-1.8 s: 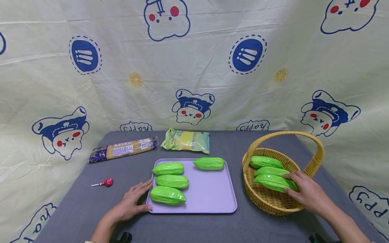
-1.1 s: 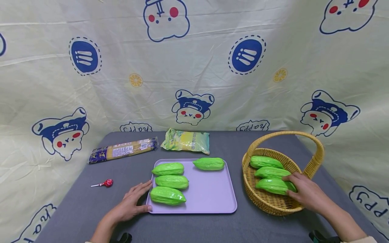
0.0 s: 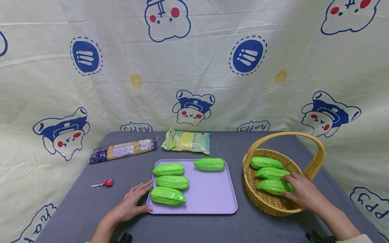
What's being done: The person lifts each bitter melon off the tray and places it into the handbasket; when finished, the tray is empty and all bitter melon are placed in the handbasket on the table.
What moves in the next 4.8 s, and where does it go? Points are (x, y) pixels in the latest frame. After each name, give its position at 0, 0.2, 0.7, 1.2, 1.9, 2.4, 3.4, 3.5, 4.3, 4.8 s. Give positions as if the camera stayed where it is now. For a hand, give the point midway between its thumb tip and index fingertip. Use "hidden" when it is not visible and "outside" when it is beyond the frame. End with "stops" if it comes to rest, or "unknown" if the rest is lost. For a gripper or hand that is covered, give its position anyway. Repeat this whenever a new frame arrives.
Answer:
right hand: (285, 186) (284, 187) (283, 183) (274, 178) (252, 175) (232, 176) (216, 168) (215, 167) (214, 163) (214, 162)

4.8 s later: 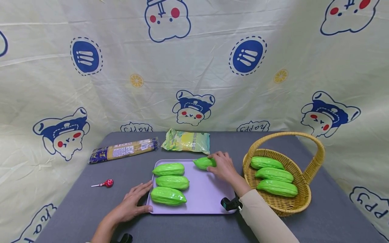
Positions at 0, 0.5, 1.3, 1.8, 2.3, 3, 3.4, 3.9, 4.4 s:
green bitter melon: (208, 164) (207, 165) (207, 165) (207, 164) (208, 164) (224, 170) (240, 175) (256, 179) (269, 185)
right hand: (214, 162) (213, 165) (214, 164) (214, 163) (217, 163) (232, 168) (247, 173) (264, 178) (274, 184)

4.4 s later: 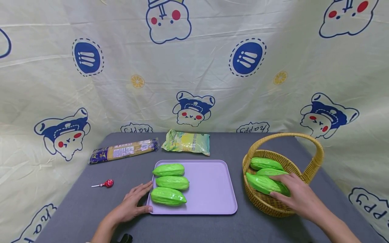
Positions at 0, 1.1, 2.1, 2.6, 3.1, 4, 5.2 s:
green bitter melon: (268, 186) (274, 196) (274, 199) (274, 199) (276, 200) stops
right hand: (274, 184) (281, 196) (279, 198) (277, 197) (279, 199) (273, 186) (221, 193)

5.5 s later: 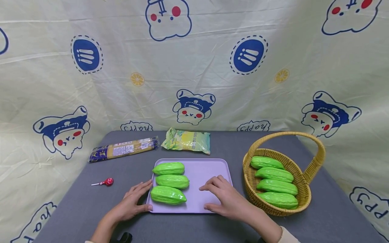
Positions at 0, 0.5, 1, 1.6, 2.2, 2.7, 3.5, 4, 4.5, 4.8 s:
green bitter melon: (168, 195) (168, 195) (168, 195) (167, 195) (167, 194) (168, 196) (176, 199) (179, 197) (194, 189) (205, 187)
right hand: (209, 197) (193, 201) (182, 197) (174, 196) (175, 195) (177, 195) (186, 199) (189, 197) (203, 191) (214, 188)

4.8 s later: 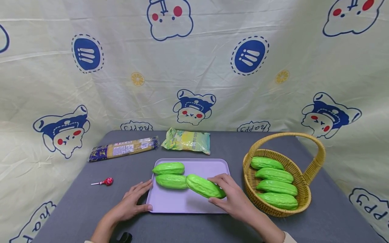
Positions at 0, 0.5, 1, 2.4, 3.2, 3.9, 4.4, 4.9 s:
green bitter melon: (205, 187) (228, 185) (252, 185) (269, 172) (261, 174) (257, 175) (255, 175) (254, 175)
right hand: (214, 189) (236, 187) (259, 186) (277, 174) (267, 172) (263, 174) (261, 177) (261, 177)

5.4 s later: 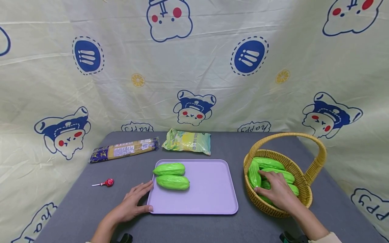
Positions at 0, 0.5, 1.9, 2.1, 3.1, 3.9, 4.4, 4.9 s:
right hand: (261, 179) (263, 175) (223, 179) (215, 180) (190, 181) (184, 181) stops

